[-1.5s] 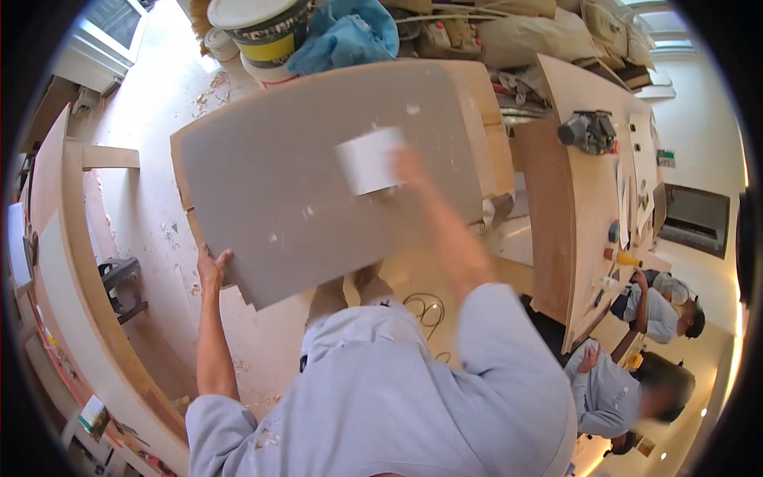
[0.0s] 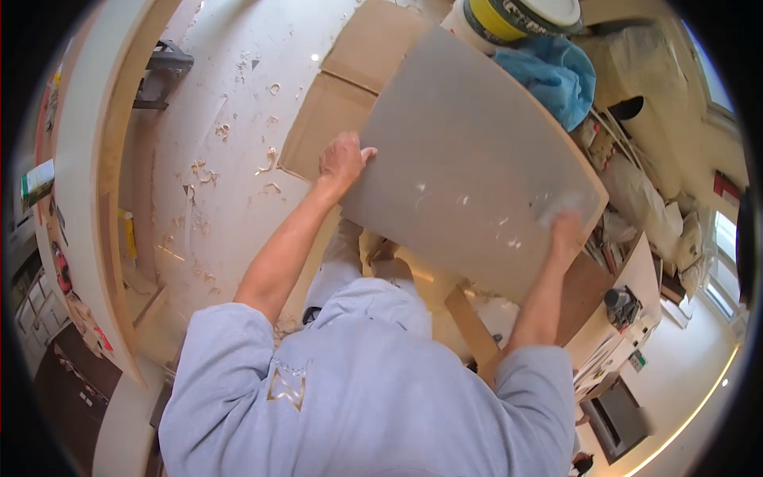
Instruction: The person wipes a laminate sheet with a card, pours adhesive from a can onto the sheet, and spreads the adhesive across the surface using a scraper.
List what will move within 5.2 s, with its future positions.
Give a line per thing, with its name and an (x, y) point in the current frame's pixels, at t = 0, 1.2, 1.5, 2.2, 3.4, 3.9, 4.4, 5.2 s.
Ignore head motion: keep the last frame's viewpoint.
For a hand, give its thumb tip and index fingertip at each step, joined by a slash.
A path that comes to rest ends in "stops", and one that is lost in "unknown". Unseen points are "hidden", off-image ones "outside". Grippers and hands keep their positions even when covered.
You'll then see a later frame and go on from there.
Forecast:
white square scraper card: (560, 209) (552, 336) (480, 246) (527, 377) (442, 441) (418, 466) (438, 455) (459, 441)
gray laminate sheet: (471, 167) (489, 173) (511, 191) (552, 322) (552, 322) (552, 322) (552, 322) hidden
left hand: (374, 152)/(355, 142) (371, 128)/(350, 98) (441, 187)/(433, 158) (530, 371)/(528, 361) (464, 440)/(459, 436) (454, 460)/(444, 457) (442, 463)/(433, 466) (476, 417)/(476, 415)
right hand: (557, 207)/(557, 201) (542, 341)/(543, 341) (478, 262)/(481, 251) (525, 390)/(525, 377) (436, 444)/(437, 438) (417, 467)/(419, 462) (454, 471)/(450, 466) (457, 442)/(454, 439)

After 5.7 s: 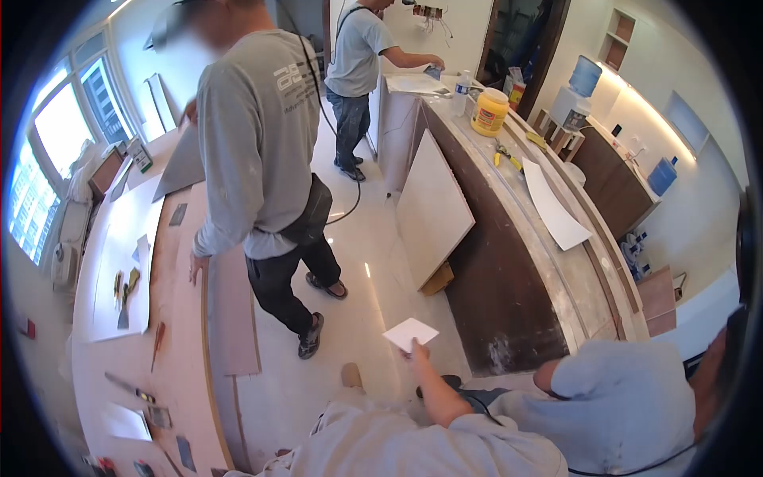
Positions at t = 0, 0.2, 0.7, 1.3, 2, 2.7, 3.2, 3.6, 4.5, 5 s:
white square scraper card: (410, 334) (445, 311) (437, 243) (324, 146) (273, 109) (228, 97) (240, 88) (251, 89) (207, 96) hidden
green and silver adhesive can: (139, 155) (139, 155) (139, 155) (139, 155) (139, 155) (139, 155) (141, 154) (140, 160) (217, 76) (301, 79)
left hand: (294, 453)/(290, 452) (296, 362)/(289, 361) (401, 217)/(395, 222) (318, 147)/(322, 153) (272, 110)/(275, 116) (227, 95)/(229, 100) (154, 143)/(136, 159) (146, 148)/(131, 160) (228, 67)/(222, 63) (302, 72)/(322, 67)
right hand: (414, 336)/(410, 339) (444, 313)/(439, 316) (439, 245)/(438, 249) (332, 153)/(333, 159) (321, 106)/(318, 105) (233, 95)/(230, 101) (243, 86)/(242, 90) (255, 86)/(254, 92) (214, 93)/(210, 102) (284, 127)/(294, 130)

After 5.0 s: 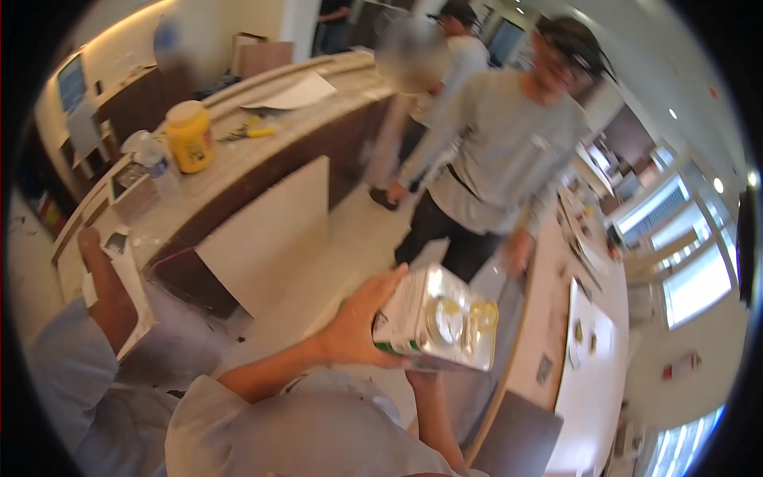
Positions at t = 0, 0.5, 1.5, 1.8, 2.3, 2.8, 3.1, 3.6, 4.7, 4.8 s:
white square scraper card: hidden hidden (419, 165) (464, 168) (529, 158) (565, 165) (560, 143) (561, 146) (593, 201) (598, 201)
green and silver adhesive can: (434, 320) (366, 241) (415, 151) (465, 154) (527, 144) (555, 145) (553, 135) (558, 126) (597, 167) (598, 171)
left hand: (405, 364)/(402, 269) (388, 286)/(317, 216) (391, 157)/(389, 121) (450, 157)/(457, 127) (511, 138)/(516, 121) (543, 136)/(551, 128) (543, 128)/(544, 122) (553, 122)/(555, 122) (591, 163)/(596, 160) (593, 166)/(598, 165)
right hand: (442, 338)/(427, 323) (381, 241)/(361, 243) (412, 186)/(414, 184) (469, 177)/(464, 177) (534, 171)/(531, 173) (558, 168)/(557, 171) (558, 149)/(556, 151) (558, 140)/(556, 142) (594, 201)/(592, 204) (598, 200)/(597, 203)

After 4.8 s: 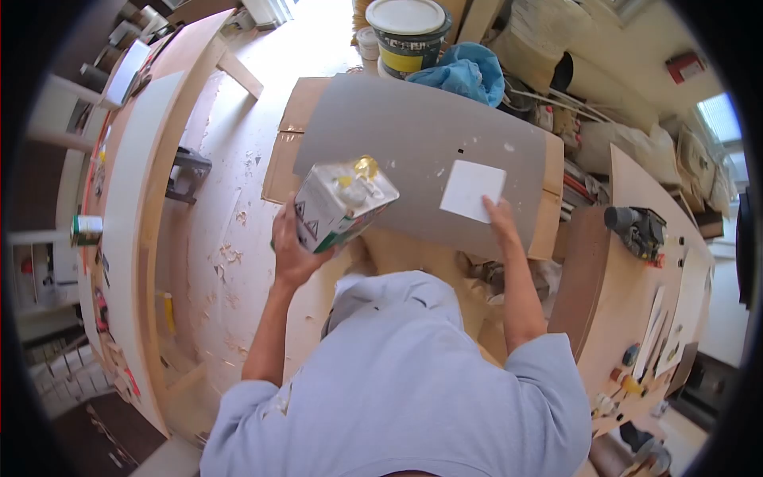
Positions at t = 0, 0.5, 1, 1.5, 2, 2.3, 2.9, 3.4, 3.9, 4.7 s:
white square scraper card: (473, 191) (461, 202) (409, 180) (412, 184) (436, 189) (451, 200) (463, 204) (460, 199) (458, 211) (501, 236)
green and silver adhesive can: (341, 203) (346, 112) (339, 93) (359, 94) (433, 92) (472, 94) (391, 102) (292, 123) (309, 178) (436, 107)
left hand: (332, 249)/(289, 197) (327, 140)/(322, 85) (321, 117)/(316, 67) (341, 115)/(353, 70) (411, 106)/(441, 71) (455, 107)/(489, 78) (368, 118)/(404, 83) (282, 146)/(288, 99) (291, 203)/(320, 155) (421, 113)/(459, 81)
right hand: (484, 198)/(482, 197) (471, 213)/(466, 213) (423, 182)/(427, 181) (427, 189)/(428, 191) (446, 196)/(445, 196) (461, 209)/(458, 209) (473, 212)/(469, 211) (471, 207)/(467, 208) (469, 221)/(466, 220) (509, 249)/(507, 246)

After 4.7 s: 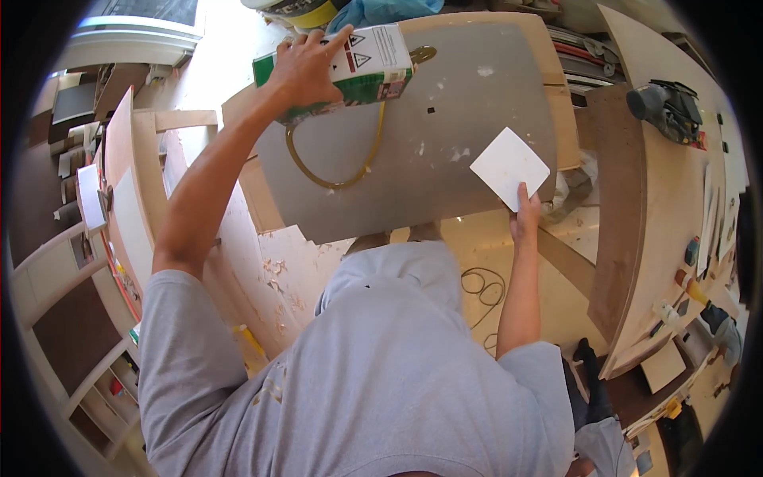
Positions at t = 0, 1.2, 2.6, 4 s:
white square scraper card: (510, 168) (524, 189) (312, 136) (432, 108)
green and silver adhesive can: (346, 72) (343, 213) (176, 186) (691, 172)
left hand: (334, 89)/(352, 26) (342, 240)/(355, 181) (203, 196)/(164, 165) (686, 194)/(693, 151)
right hand: (524, 183)/(521, 176) (534, 208)/(531, 201) (310, 141)/(296, 132) (446, 142)/(436, 142)

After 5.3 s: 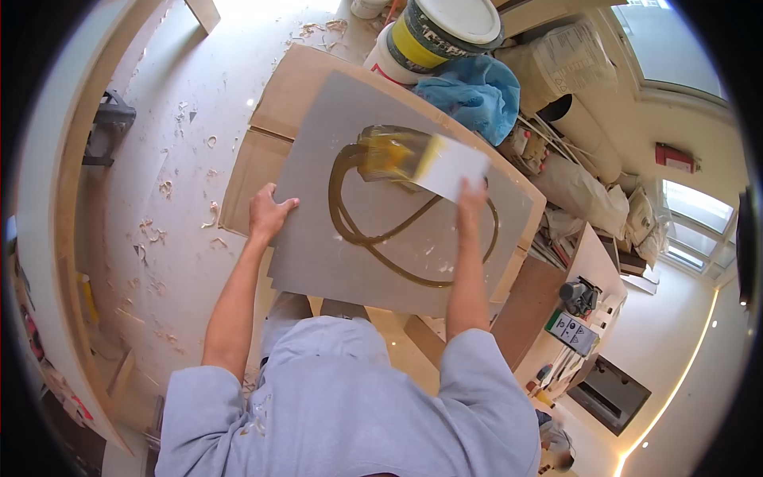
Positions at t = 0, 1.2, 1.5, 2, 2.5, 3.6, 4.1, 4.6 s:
white square scraper card: (451, 168) (467, 165) (398, 113) (379, 92) (381, 81) (308, 170) (364, 200) (348, 150)
gray laminate sheet: (393, 203) (394, 207) (384, 203) (381, 205) (388, 206) (390, 205) (407, 212) (397, 219)
left hand: (296, 201)/(278, 191) (294, 199)/(282, 196) (292, 200)/(279, 195) (277, 217)/(267, 217) (272, 222)/(261, 224) (315, 270)/(313, 274) (347, 289)/(350, 300) (322, 291)/(327, 300)
right hand: (465, 178)/(467, 175) (476, 173)/(487, 167) (414, 117)/(423, 107) (391, 94)/(401, 84) (389, 80)/(394, 67) (325, 160)/(321, 143) (378, 204)/(388, 188) (361, 148)/(368, 131)

